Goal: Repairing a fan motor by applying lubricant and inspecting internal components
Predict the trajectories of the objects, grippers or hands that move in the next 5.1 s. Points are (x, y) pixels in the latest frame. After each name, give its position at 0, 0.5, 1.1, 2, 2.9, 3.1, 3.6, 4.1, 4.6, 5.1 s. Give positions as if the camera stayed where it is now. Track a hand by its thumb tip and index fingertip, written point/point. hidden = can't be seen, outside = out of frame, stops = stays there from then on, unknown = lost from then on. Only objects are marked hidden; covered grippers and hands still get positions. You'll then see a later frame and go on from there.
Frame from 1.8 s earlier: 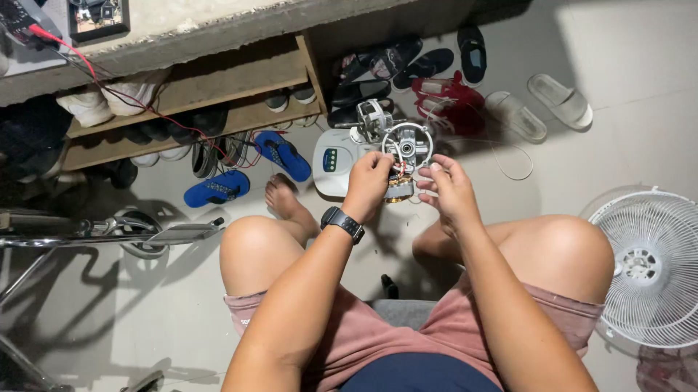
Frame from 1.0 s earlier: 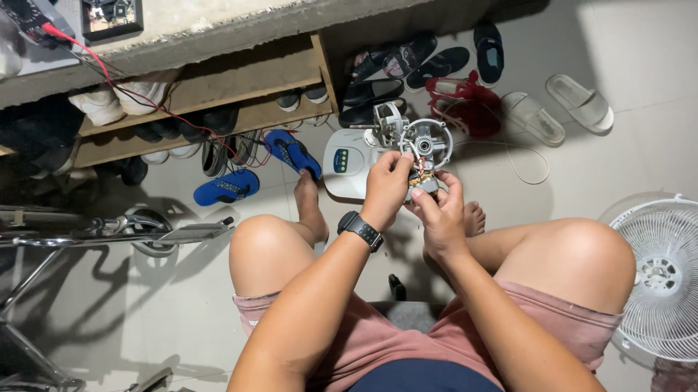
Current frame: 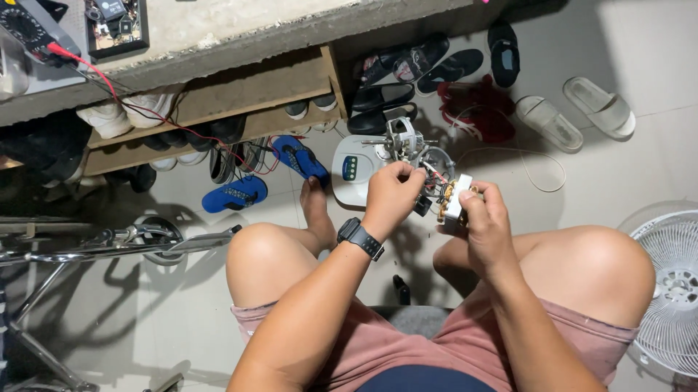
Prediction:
fan motor stator with metal end housing: (454, 201) (461, 191) (459, 185) (466, 181) (466, 187) (468, 187) (472, 187) (471, 185) (466, 186) (455, 184)
small black wired capacitor: (422, 205) (418, 210) (424, 173) (431, 171) (430, 175) (432, 176) (431, 182) (427, 215) (424, 218) (449, 218)
left hand: (422, 173)/(420, 179) (430, 179)/(426, 179) (440, 183)/(420, 161) (435, 196)/(427, 164) (427, 201)/(430, 159) (424, 203)/(425, 156) (420, 203)/(432, 172) (430, 187)/(437, 169) (435, 171)/(428, 159) (425, 171)/(429, 159)
right hand: (461, 188)/(460, 183) (462, 189)/(472, 163) (463, 184)/(482, 161) (478, 175)/(489, 159) (483, 171)/(480, 166) (483, 172)/(481, 165) (487, 174)/(484, 162) (486, 177)/(481, 162) (484, 175)/(478, 163) (472, 173)/(468, 163)

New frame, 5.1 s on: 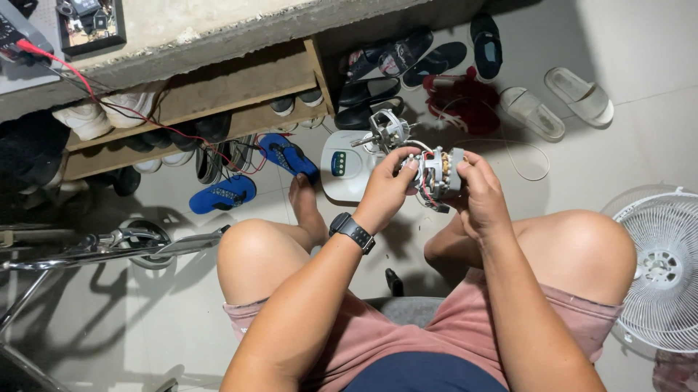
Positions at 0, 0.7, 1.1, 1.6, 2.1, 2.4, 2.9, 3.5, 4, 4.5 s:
fan motor stator with metal end housing: (445, 173) (437, 174) (437, 174) (439, 174) (437, 173) (436, 173) (433, 172) (431, 170) (434, 175) (442, 173)
small black wired capacitor: (440, 207) (431, 208) (430, 207) (432, 206) (430, 207) (428, 206) (426, 204) (423, 202) (427, 204) hidden
left hand: (415, 161)/(419, 148) (410, 162)/(416, 148) (409, 160)/(417, 147) (414, 164)/(420, 148) (411, 162)/(417, 147) (411, 161)/(417, 147) (408, 159)/(412, 144) (402, 154)/(408, 141) (409, 156)/(413, 140) (443, 204)/(415, 187)
right hand: (462, 162)/(458, 152) (448, 166)/(447, 151) (447, 169)/(449, 150) (451, 168)/(450, 149) (450, 169)/(448, 151) (446, 170)/(448, 151) (448, 164)/(443, 152) (441, 168)/(441, 148) (445, 162)/(444, 148) (457, 152)/(455, 143)

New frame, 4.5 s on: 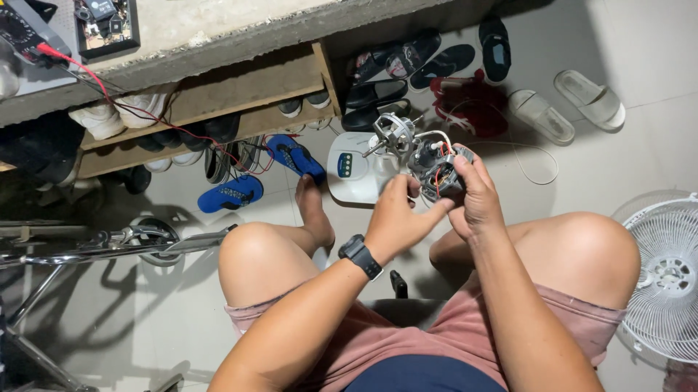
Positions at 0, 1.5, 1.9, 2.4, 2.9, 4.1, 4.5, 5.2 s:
small black wired capacitor: hidden (422, 192) (412, 184) (407, 177) (412, 189) (396, 165) (414, 166) (411, 171)
left hand: (446, 206)/(418, 189) (432, 199)/(440, 178) (431, 188)/(430, 171) (424, 181)/(410, 166) (432, 198)/(413, 186) (424, 159)/(411, 154) (417, 172)/(411, 151) (416, 176)/(403, 162)

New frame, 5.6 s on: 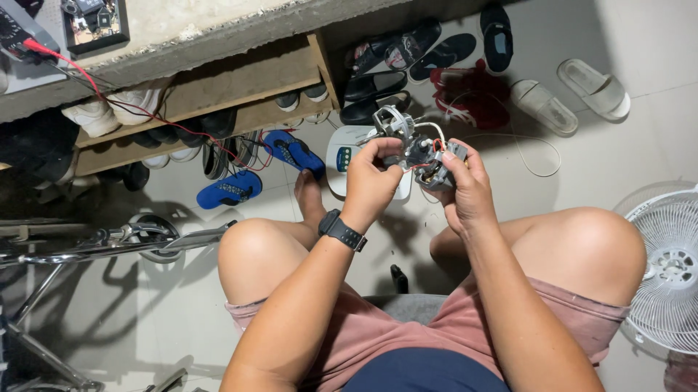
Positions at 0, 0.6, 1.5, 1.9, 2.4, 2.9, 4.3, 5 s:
small black wired capacitor: (390, 160) (388, 151) (398, 158) (420, 180) (397, 163) (403, 167) (407, 159) (395, 153)
left hand: (396, 170)/(401, 144) (394, 160)/(390, 137) (388, 152)/(399, 151) (418, 192)/(401, 162) (400, 169)/(390, 153) (391, 162)/(391, 151) (399, 156)/(395, 151) (383, 143)/(385, 158)
right hand: (447, 151)/(452, 141) (444, 151)/(450, 140) (446, 151)/(451, 140) (446, 150)/(452, 141) (450, 145)/(454, 139) (438, 149)/(446, 139) (434, 149)/(445, 139) (431, 152)/(441, 140)

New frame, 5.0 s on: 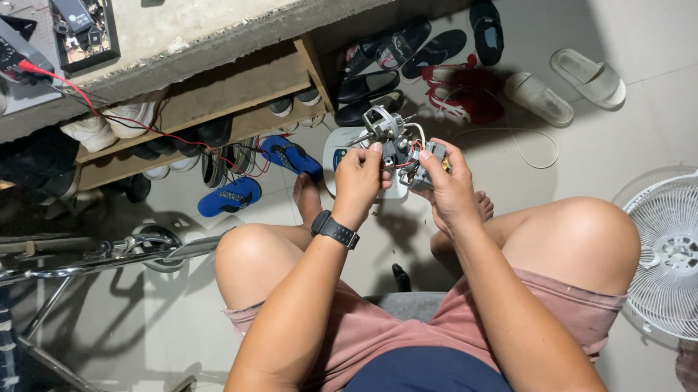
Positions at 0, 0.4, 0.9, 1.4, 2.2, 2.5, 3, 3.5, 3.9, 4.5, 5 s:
small black wired capacitor: (388, 154) (390, 156) (388, 151) (389, 155) (390, 154) (384, 158) (380, 159) (383, 158) (392, 158) (400, 158) (404, 170)
left hand: (375, 144)/(379, 158) (384, 148)/(376, 161) (383, 152)/(376, 155) (380, 154)/(375, 159) (383, 156)/(376, 158) (376, 162)/(373, 168) (371, 165)/(370, 169) (374, 161)/(372, 154) (380, 161)/(381, 149) (391, 160)/(389, 147) (400, 186)/(413, 154)

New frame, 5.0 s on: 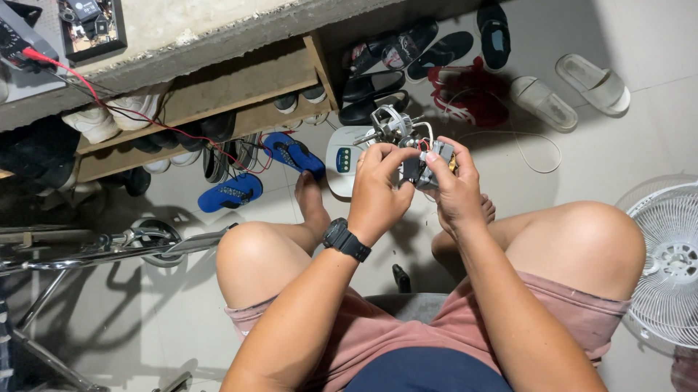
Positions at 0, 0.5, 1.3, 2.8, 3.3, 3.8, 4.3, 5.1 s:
small black wired capacitor: (410, 168) (415, 165) (415, 157) (404, 160) (398, 159) (401, 159) (405, 157) (407, 161)
left hand: (405, 184)/(420, 152) (424, 187)/(417, 142) (419, 174)/(409, 144) (399, 167)/(389, 163) (394, 166)/(389, 160) (395, 165)/(391, 161) (399, 162)/(394, 156) (400, 160)/(396, 157)

